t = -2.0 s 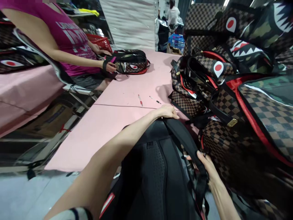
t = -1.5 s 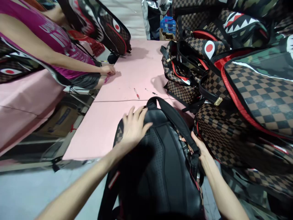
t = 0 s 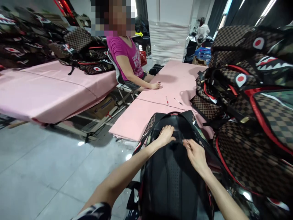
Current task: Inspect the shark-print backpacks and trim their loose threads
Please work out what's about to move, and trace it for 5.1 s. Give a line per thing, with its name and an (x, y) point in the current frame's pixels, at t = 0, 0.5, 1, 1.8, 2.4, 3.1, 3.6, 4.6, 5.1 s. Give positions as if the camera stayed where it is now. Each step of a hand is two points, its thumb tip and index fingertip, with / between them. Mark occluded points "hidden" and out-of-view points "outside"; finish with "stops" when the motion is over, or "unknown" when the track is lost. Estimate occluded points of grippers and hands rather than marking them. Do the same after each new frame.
checkered shark-print backpack with black padded back: (174, 168) (173, 185) (175, 185) (177, 178) (179, 178) (177, 175) (176, 185) (176, 178) (176, 179)
small dark thread snips: (188, 145) (184, 162) (186, 160) (189, 157) (191, 147) (192, 136) (190, 177) hidden hidden
left hand: (175, 139)/(174, 133) (169, 164)/(171, 161) (172, 144)/(169, 146) (182, 146)/(183, 147) (174, 146)/(176, 142) (171, 145)/(173, 145) (166, 170)/(168, 171) (166, 165)/(169, 167) (167, 164)/(169, 166)
right hand: (187, 147)/(181, 144) (187, 160)/(179, 158) unknown

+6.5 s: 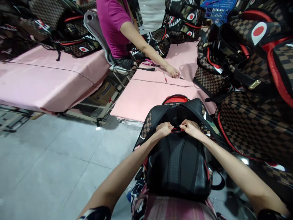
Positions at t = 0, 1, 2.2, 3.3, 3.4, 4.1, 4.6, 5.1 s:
checkered shark-print backpack with black padded back: (177, 150) (178, 148) (175, 149) (175, 143) stops
left hand: (173, 128)/(172, 130) (171, 128)/(171, 130) (170, 126)/(170, 131) (164, 137)/(172, 134) (164, 137)/(172, 133) (167, 135)/(172, 133) (167, 135)/(173, 134) (171, 126)/(174, 125)

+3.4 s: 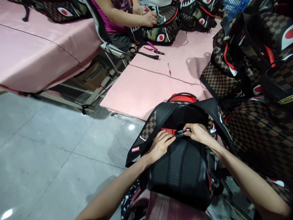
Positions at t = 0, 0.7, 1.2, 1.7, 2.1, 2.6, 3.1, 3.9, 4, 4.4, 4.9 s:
left hand: (167, 141)/(177, 139) (170, 140)/(177, 139) (170, 140)/(177, 139) (175, 130)/(178, 128) (179, 131)/(179, 133) (174, 124)/(176, 129) (184, 130)/(184, 130) (180, 129)/(183, 130) (180, 129)/(183, 130) (181, 128)/(184, 130) (170, 135)/(178, 130)
right hand: (186, 133)/(184, 132) (189, 130)/(187, 131) (186, 129)/(184, 131) (188, 128)/(185, 129) (191, 128)/(189, 130) (191, 128)/(188, 129) (196, 131)/(195, 133) (194, 128)/(193, 132) (193, 128)/(193, 132) (195, 128)/(194, 131) (194, 128)/(193, 125)

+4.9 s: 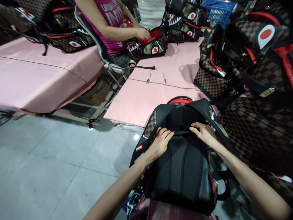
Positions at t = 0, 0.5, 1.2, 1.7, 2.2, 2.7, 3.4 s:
checkered shark-print backpack with black padded back: (179, 156) (175, 152) (173, 153) (171, 148) (171, 149) (173, 150) (185, 145)
small dark thread snips: hidden (199, 138) (184, 159) (171, 178) (233, 191) (229, 215) (202, 185)
left hand: (168, 138)/(175, 132) (172, 117)/(172, 118) (140, 133)/(145, 129) (143, 139)/(148, 135) unknown
right hand: (190, 129)/(190, 127) (194, 136)/(192, 136) (154, 152)/(151, 148) (157, 190)/(153, 185) (217, 185)/(213, 175) (221, 209)/(214, 208) (200, 182)/(195, 167)

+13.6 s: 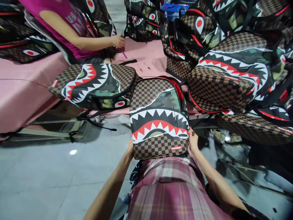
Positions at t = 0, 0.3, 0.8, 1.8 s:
checkered shark-print backpack with red lining: (159, 118) (160, 119) (160, 119) (152, 120)
small dark thread snips: (193, 132) (187, 122) hidden hidden
left hand: (136, 134)/(139, 135) (136, 134)/(140, 134) (135, 133)/(137, 136) (156, 118)/(156, 113)
right hand: (190, 130)/(188, 128) (184, 119)/(181, 116) (175, 116)/(175, 115) unknown

